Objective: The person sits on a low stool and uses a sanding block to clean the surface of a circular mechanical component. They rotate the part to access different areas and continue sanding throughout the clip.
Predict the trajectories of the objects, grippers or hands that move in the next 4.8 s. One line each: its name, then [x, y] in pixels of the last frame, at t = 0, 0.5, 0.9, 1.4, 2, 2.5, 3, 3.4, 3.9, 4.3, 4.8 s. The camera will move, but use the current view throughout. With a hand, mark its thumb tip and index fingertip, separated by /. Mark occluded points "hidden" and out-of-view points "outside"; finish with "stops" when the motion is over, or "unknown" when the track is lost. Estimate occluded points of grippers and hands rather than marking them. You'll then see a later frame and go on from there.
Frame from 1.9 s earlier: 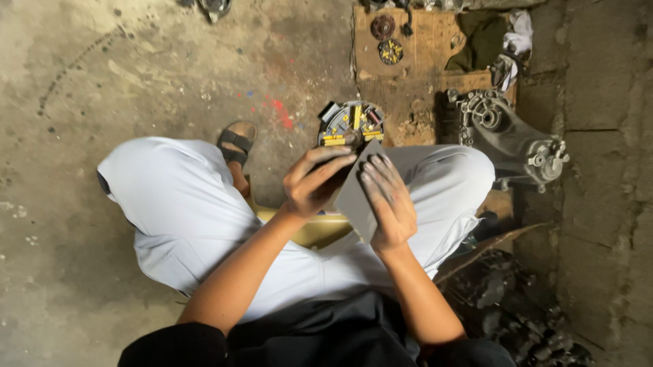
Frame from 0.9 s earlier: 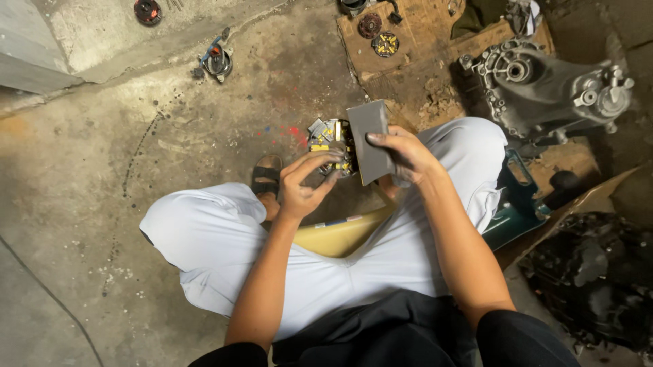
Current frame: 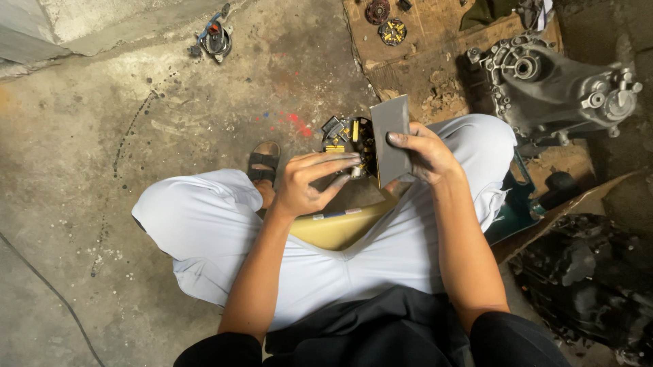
gray sandpaper sheet: [392, 141] [388, 140] [387, 140] [396, 140] [401, 142] [395, 148] [387, 149] [382, 149] [385, 150] [388, 152] [453, 154]
round motor brush holder with brass parts: [350, 147] [347, 146] [349, 136] [350, 137] [352, 147] [349, 150] [335, 152] stops
left hand: [345, 177]/[354, 162] [340, 178]/[349, 163] [353, 165]/[356, 152] [351, 161]/[351, 152] [346, 177]/[355, 163] [350, 186]/[353, 174] [334, 179]/[335, 165] [326, 178]/[325, 157] [334, 182]/[332, 167] [332, 187]/[328, 173] [336, 180]/[329, 168]
right hand: [386, 126]/[374, 127] [383, 129]/[375, 133] [387, 132]/[379, 142] [396, 135]/[387, 137] [402, 136]/[392, 141] [396, 140]/[389, 144] [389, 145]/[381, 147] [383, 146]/[376, 149] [387, 147]/[380, 150] [392, 149]/[385, 152] [443, 151]/[448, 129]

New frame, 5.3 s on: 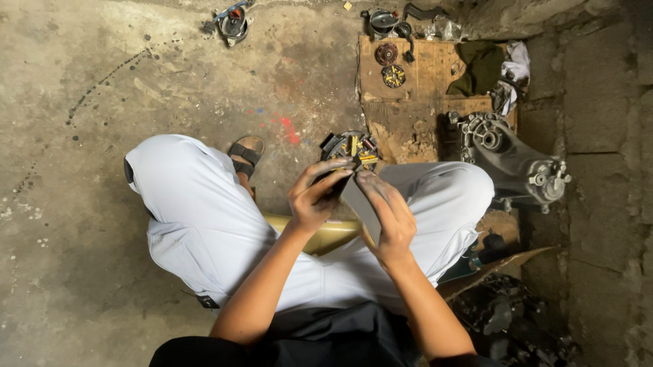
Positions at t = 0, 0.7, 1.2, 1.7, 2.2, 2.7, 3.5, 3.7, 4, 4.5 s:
gray sandpaper sheet: [361, 206] [377, 195] [375, 187] [371, 175] [373, 179] [372, 177] [372, 179] [375, 181] [375, 178] [388, 182]
round motor brush holder with brass parts: [350, 157] [348, 156] [342, 153] [337, 152] [339, 150] [339, 151] [339, 151] [341, 151] [340, 151] [357, 151]
left hand: [339, 181]/[346, 168] [342, 177]/[342, 162] [341, 179]/[340, 163] [341, 178]/[338, 161] [340, 179]/[337, 162] [339, 178]/[335, 163] [337, 177]/[335, 162] [340, 178]/[337, 163] [341, 178]/[338, 164] [353, 181]/[351, 168]
right hand: [355, 205]/[360, 181] [371, 190]/[368, 175] [371, 181]/[365, 167] [370, 175]/[361, 165] [368, 176]/[358, 167] [367, 175]/[356, 167] [365, 176]/[357, 167] [368, 177]/[360, 169] [370, 178]/[362, 168] [377, 176]/[370, 169]

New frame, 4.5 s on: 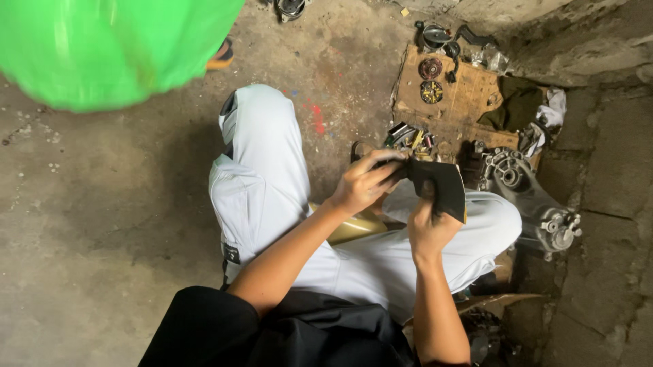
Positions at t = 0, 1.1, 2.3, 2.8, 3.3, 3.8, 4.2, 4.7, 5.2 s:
gray sandpaper sheet: [439, 186] [440, 180] [422, 188] [434, 193] [432, 189] [430, 194] [429, 191] [425, 189] [421, 183]
round motor brush holder with brass parts: [410, 149] [405, 148] [396, 146] [402, 149] [398, 149] [399, 150] [396, 148] [392, 146] [392, 144]
right hand: [429, 177]/[424, 169] [433, 176]/[428, 171] [411, 177]/[414, 166] [415, 177]/[416, 167] [414, 178]/[418, 170] stops

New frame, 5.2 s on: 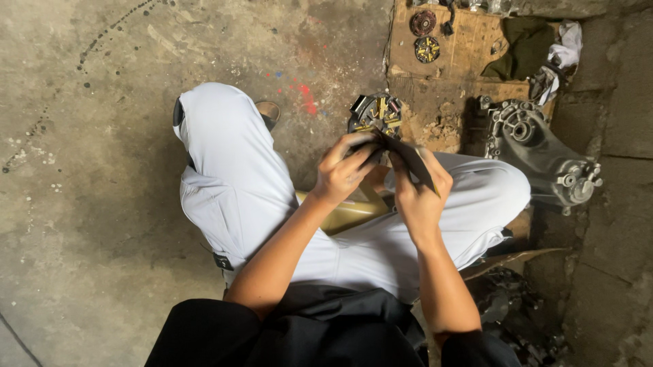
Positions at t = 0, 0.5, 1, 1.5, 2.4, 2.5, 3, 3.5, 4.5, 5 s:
gray sandpaper sheet: [410, 160] [477, 140] [453, 127] [477, 152] [481, 164] [483, 162] [484, 164] [463, 156] [417, 174] [499, 146]
round motor brush holder with brass parts: [375, 120] [378, 124] [400, 131] [424, 127] [430, 128] [432, 126] [430, 127] [426, 125] [430, 119] [436, 133]
left hand: [374, 156]/[374, 144] [372, 146]/[370, 137] [374, 160]/[378, 147] [397, 148]/[386, 141] [397, 147]/[395, 133] [396, 142]/[395, 132] [392, 141]/[394, 129] [399, 137]/[400, 122] [390, 139]/[396, 128] [405, 140]/[411, 127]
right hand: [397, 156]/[398, 142] [451, 140]/[455, 130] [437, 131]/[430, 124] [459, 155]/[437, 149] [460, 161]/[455, 146] [460, 160]/[456, 144] [463, 162]/[454, 147] [448, 152]/[455, 144] [410, 163]/[418, 137] [474, 130]/[480, 119]

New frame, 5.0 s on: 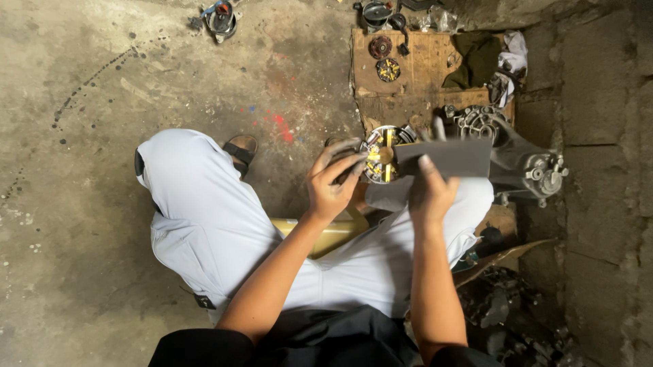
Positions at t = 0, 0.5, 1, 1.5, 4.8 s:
gray sandpaper sheet: [444, 159] [432, 147] [440, 180] [373, 202] hidden
round motor brush holder with brass parts: [388, 154] [390, 159] [382, 156] [386, 146] [332, 141]
left hand: [362, 163]/[365, 151] [371, 173]/[368, 158] [368, 169]/[367, 155] [359, 167]/[359, 149] [357, 149]/[355, 140]
right hand: [420, 147]/[423, 137] [419, 149]/[414, 135] [416, 171]/[425, 156] [361, 201]/[375, 165] [381, 136]/[387, 115]

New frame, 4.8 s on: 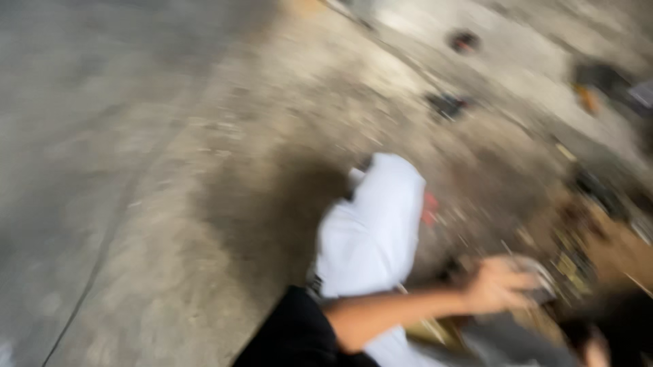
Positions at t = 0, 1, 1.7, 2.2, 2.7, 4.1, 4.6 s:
gray sandpaper sheet: hidden [617, 366] outside outside outside outside outside
round motor brush holder with brass parts: [531, 280] [573, 335] [601, 365] outside outside [572, 357] [570, 324]
left hand: [551, 306]/[558, 298] [549, 319]/[559, 311] [572, 351]/[601, 339] outside outside [539, 349]/[572, 343] [546, 320]/[569, 311]
right hand: [588, 316]/[613, 307] [630, 358]/[618, 339] outside outside outside outside outside

